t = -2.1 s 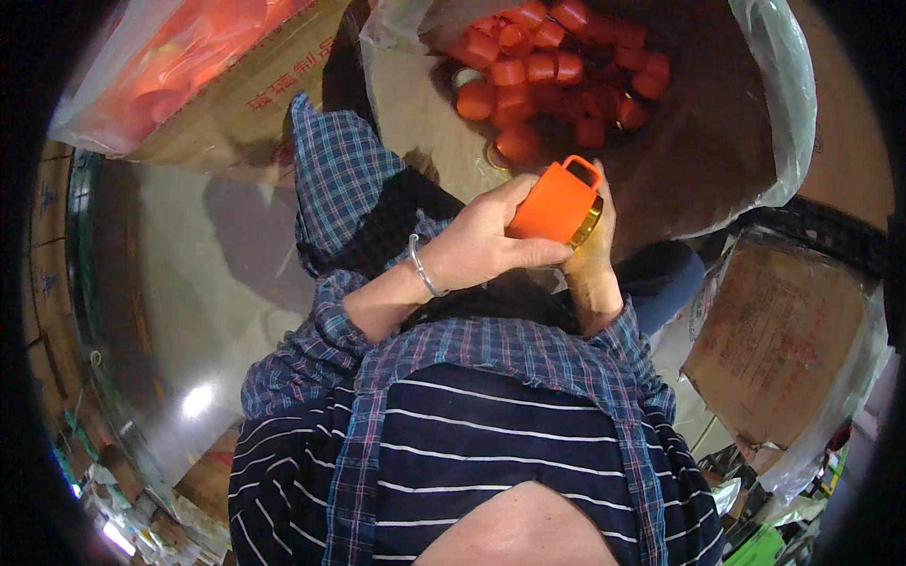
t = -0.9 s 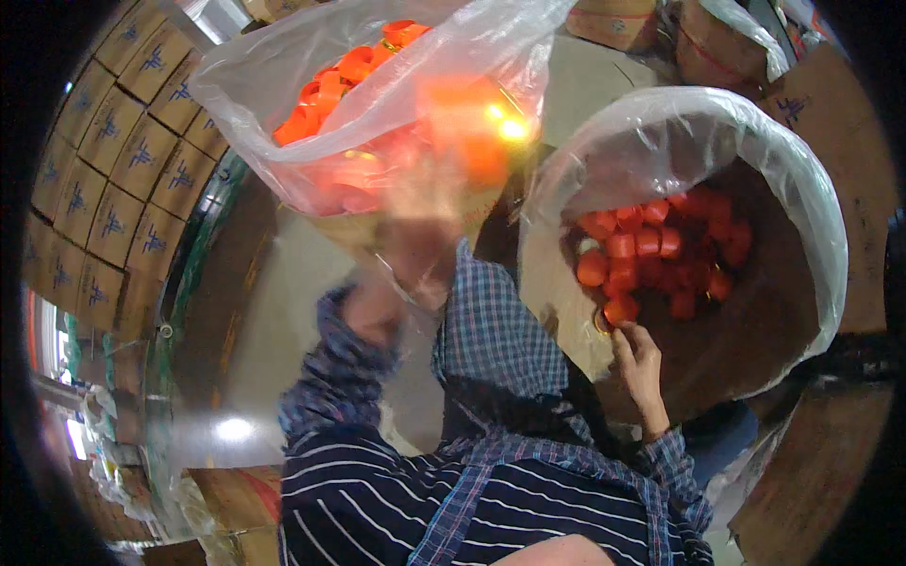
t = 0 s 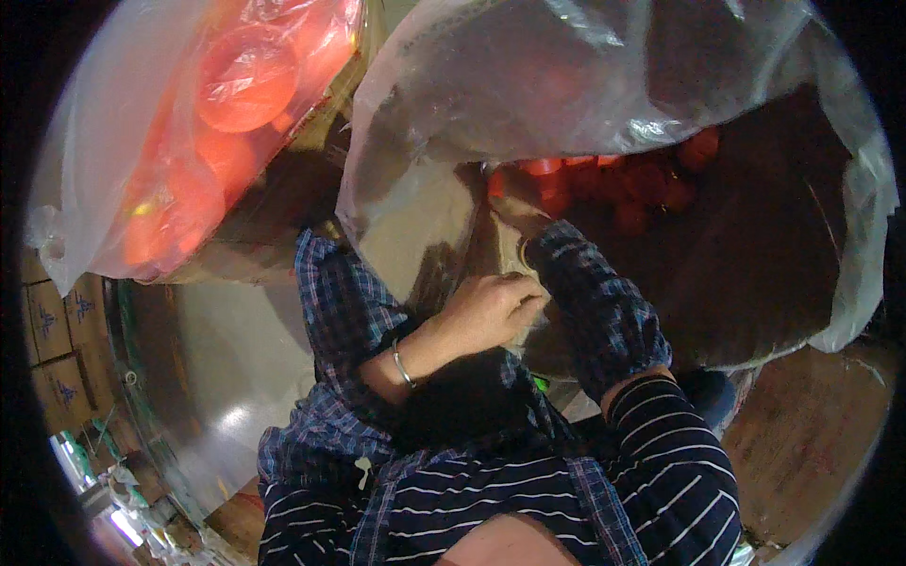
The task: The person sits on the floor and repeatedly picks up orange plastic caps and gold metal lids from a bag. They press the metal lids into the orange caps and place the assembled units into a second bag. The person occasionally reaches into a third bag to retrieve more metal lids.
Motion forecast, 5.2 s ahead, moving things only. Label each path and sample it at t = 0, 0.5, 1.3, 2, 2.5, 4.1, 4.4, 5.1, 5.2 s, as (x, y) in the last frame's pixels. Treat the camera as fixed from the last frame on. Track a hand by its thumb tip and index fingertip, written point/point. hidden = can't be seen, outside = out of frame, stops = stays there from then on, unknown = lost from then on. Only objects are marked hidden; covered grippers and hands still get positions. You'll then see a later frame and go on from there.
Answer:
orange plastic cap: (510, 185) (569, 220) (499, 459) (523, 488) (528, 479) (499, 501) (532, 470) (507, 468) (504, 463)
gold metal lid: hidden (578, 203) (525, 369) (544, 407) (597, 373) (556, 389) (560, 375) (570, 327) hidden
left hand: (541, 304)/(535, 296) (529, 272)/(523, 262) (517, 369)/(528, 333) (528, 404)/(523, 378) (543, 390)/(556, 368) (528, 343)/(549, 343) (559, 401)/(560, 377) (540, 358)/(541, 329) (540, 367)/(544, 334)
right hand: (495, 188)/(499, 187) (559, 218)/(558, 208) (529, 404)/(544, 367) (561, 393)/(562, 386) (607, 369)/(622, 364) (536, 392)/(552, 367) (599, 331)/(573, 323) (561, 344)/(562, 310) (569, 330)/(563, 303)

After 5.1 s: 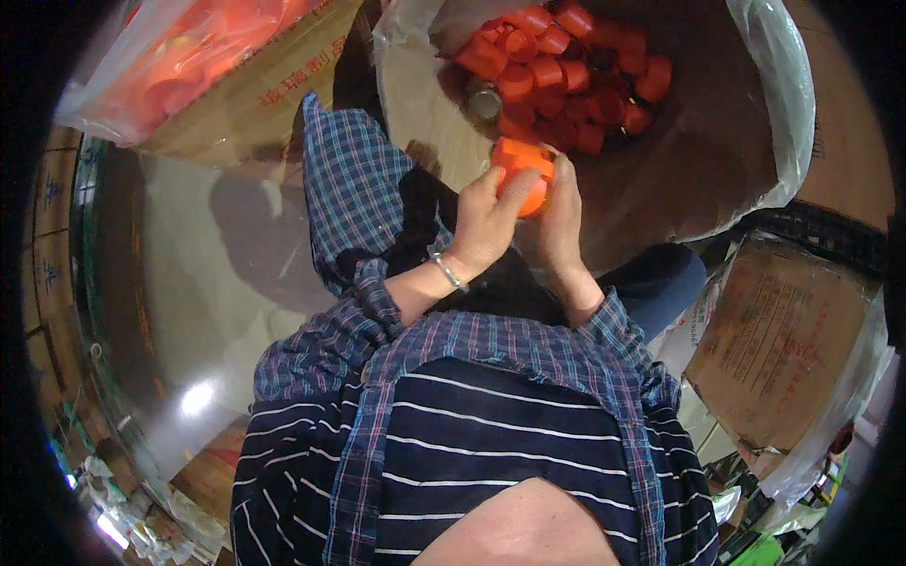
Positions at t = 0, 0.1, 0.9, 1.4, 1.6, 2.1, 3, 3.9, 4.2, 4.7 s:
orange plastic cap: (558, 134) (558, 134) (558, 134) (558, 134) (558, 134) (561, 142) (542, 187) (530, 198) (528, 192) (521, 180)
gold metal lid: (505, 157) (505, 157) (505, 157) (505, 157) (509, 157) (524, 164) (584, 196) (559, 194) (552, 196) (554, 178)
right hand: (542, 172)/(540, 150) (548, 165)/(540, 151) (506, 237)/(511, 227) (500, 180)/(503, 173) (496, 183)/(496, 171) (544, 161)/(549, 150) (595, 171)/(588, 156) (551, 191)/(553, 161) (535, 201)/(554, 161) (547, 181)/(558, 153)

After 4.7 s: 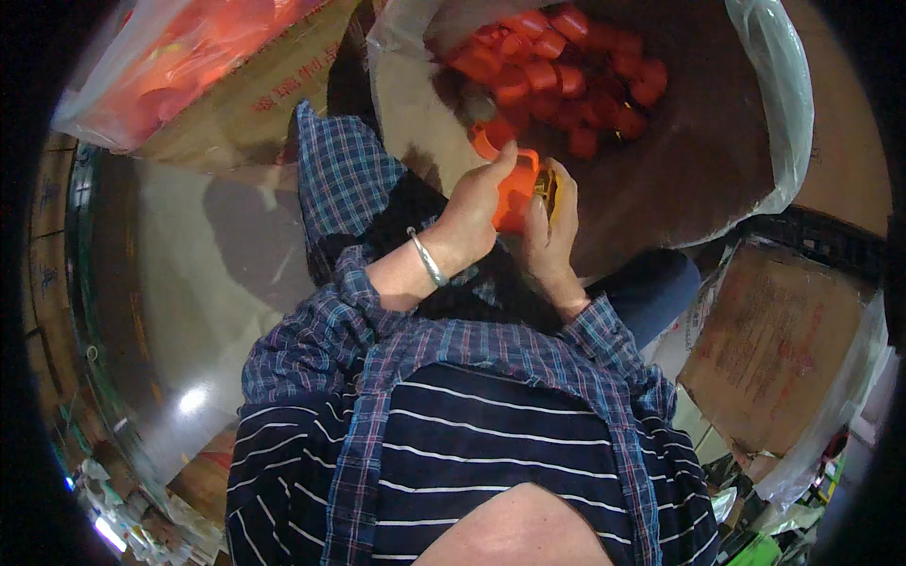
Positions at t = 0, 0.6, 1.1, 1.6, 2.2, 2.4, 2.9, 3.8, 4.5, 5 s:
orange plastic cap: (514, 190) (517, 182) (436, 167) hidden hidden hidden hidden hidden hidden hidden
gold metal lid: (546, 190) (509, 183) (468, 177) hidden hidden hidden hidden hidden hidden hidden
orange plastic cap: (493, 136) (493, 136) (493, 136) (493, 136) (492, 140) (513, 146) (516, 159) (565, 227) (525, 202) (529, 187)
gold metal lid: (480, 108) (480, 108) (480, 108) (480, 108) (480, 108) (480, 108) (493, 145) (566, 161) (559, 207) (563, 174)
left hand: (506, 148)/(529, 160) (518, 168)/(524, 166) (413, 134)/(419, 133) unknown
right hand: (540, 190)/(552, 161) (537, 178)/(538, 156) (498, 216)/(510, 181) (484, 236)/(487, 227) (486, 156)/(491, 154) (494, 143)/(498, 133) (490, 163)/(499, 156) (601, 174)/(586, 165) (551, 202)/(564, 162) (566, 187)/(556, 157)

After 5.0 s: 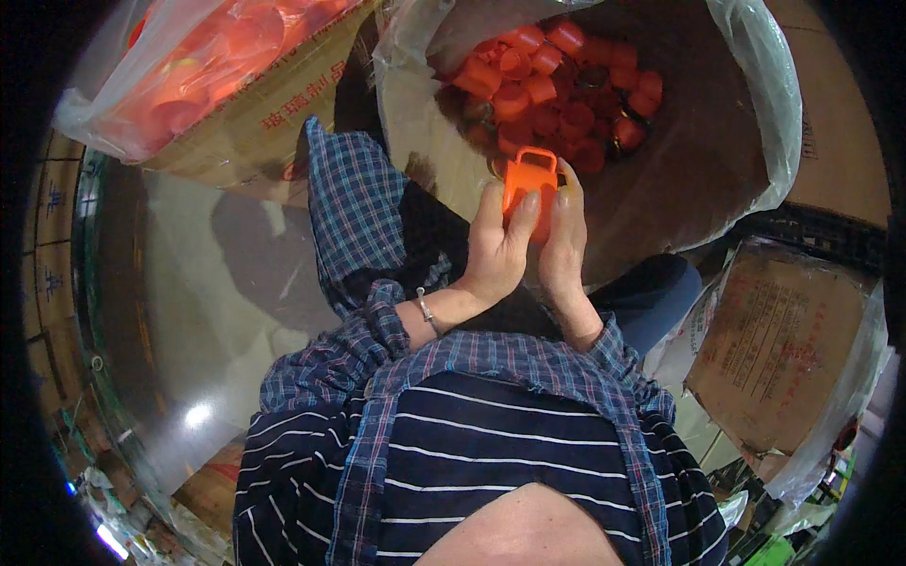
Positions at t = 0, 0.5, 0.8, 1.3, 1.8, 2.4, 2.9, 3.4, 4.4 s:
orange plastic cap: (529, 195) (534, 190) (521, 189) (526, 193) (471, 183) hidden hidden hidden hidden
gold metal lid: (561, 181) (555, 183) (553, 185) (532, 191) (510, 197) hidden hidden hidden hidden
orange plastic cap: hidden hidden hidden hidden hidden hidden hidden (622, 145) (520, 210)
left hand: (534, 205)/(528, 189) (543, 200)/(535, 193) (524, 186)/(522, 183) (526, 187)/(532, 183) (437, 157)/(444, 161) (445, 153)/(452, 130) (512, 214)/(511, 207) (507, 211)/(502, 203) (500, 183)/(522, 183)
right hand: (565, 196)/(555, 167) (560, 184)/(546, 168) (550, 191)/(546, 169) (543, 192)/(538, 176) (501, 216)/(514, 186) (548, 176)/(549, 175) (581, 160)/(587, 150) (608, 137)/(612, 132) (604, 228)/(613, 235)

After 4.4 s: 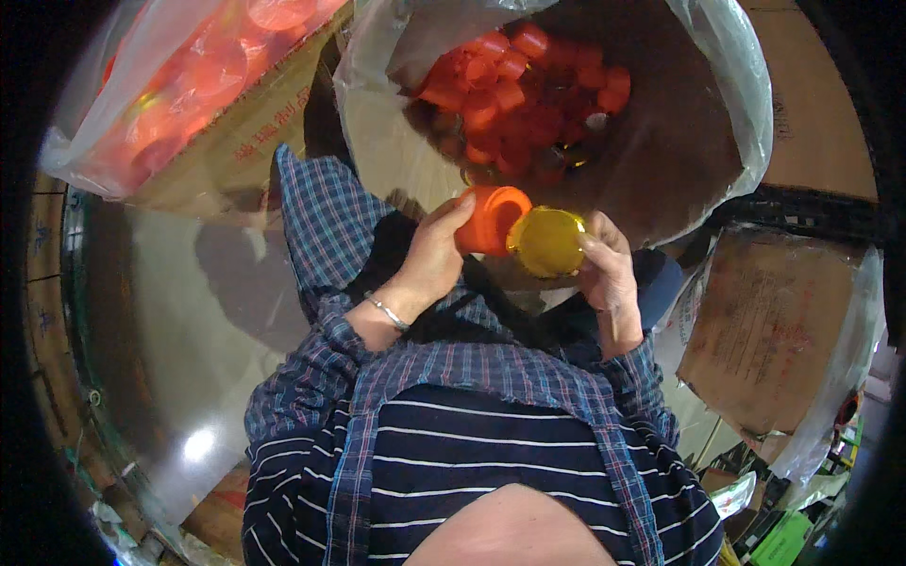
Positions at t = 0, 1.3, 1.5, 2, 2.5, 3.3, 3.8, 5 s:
gold metal lid: (549, 242) (516, 231) (516, 227) (518, 218) (520, 209) hidden hidden hidden
orange plastic cap: hidden hidden hidden hidden hidden (550, 158) (548, 161) (483, 220)
left hand: (468, 195)/(491, 193) (479, 194)/(495, 204) (506, 227)/(505, 209) (507, 209)/(504, 203) (470, 190)/(488, 192) (182, 112)/(176, 92) (471, 249)/(472, 238) (467, 193)/(487, 184)
right hand: (576, 231)/(586, 237) (509, 222)/(521, 191) (539, 202)/(517, 189) (520, 203)/(514, 183) (496, 205)/(509, 182) (492, 212)/(496, 208) (534, 164)/(537, 156) (531, 186)/(526, 173)

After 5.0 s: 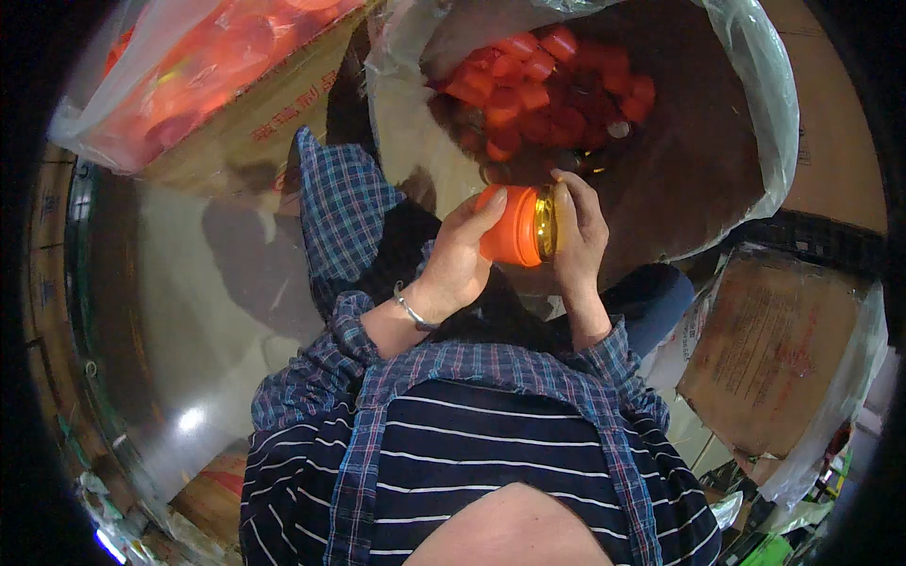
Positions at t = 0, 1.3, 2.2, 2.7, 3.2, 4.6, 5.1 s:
orange plastic cap: (510, 225) (504, 229) (504, 227) (490, 214) (267, 74) hidden hidden
gold metal lid: (546, 224) (530, 247) (547, 212) (468, 139) (346, 51) hidden hidden
orange plastic cap: (503, 143) (503, 143) (503, 143) (503, 143) (503, 143) (503, 143) (516, 199)
gold metal lid: (495, 171) (495, 171) (495, 171) (495, 171) (495, 171) (503, 178) (545, 231)
left hand: (493, 195)/(513, 187) (527, 263)/(515, 214) (514, 215)/(519, 206) (488, 203)/(497, 200) (273, 105)/(259, 82) (502, 214)/(499, 202) (499, 234)/(508, 217)
right hand: (556, 193)/(552, 179) (535, 206)/(522, 197) (536, 209)/(530, 192) (514, 196)/(511, 180) (508, 215)/(515, 191) (486, 174)/(488, 165) (550, 222)/(542, 202)

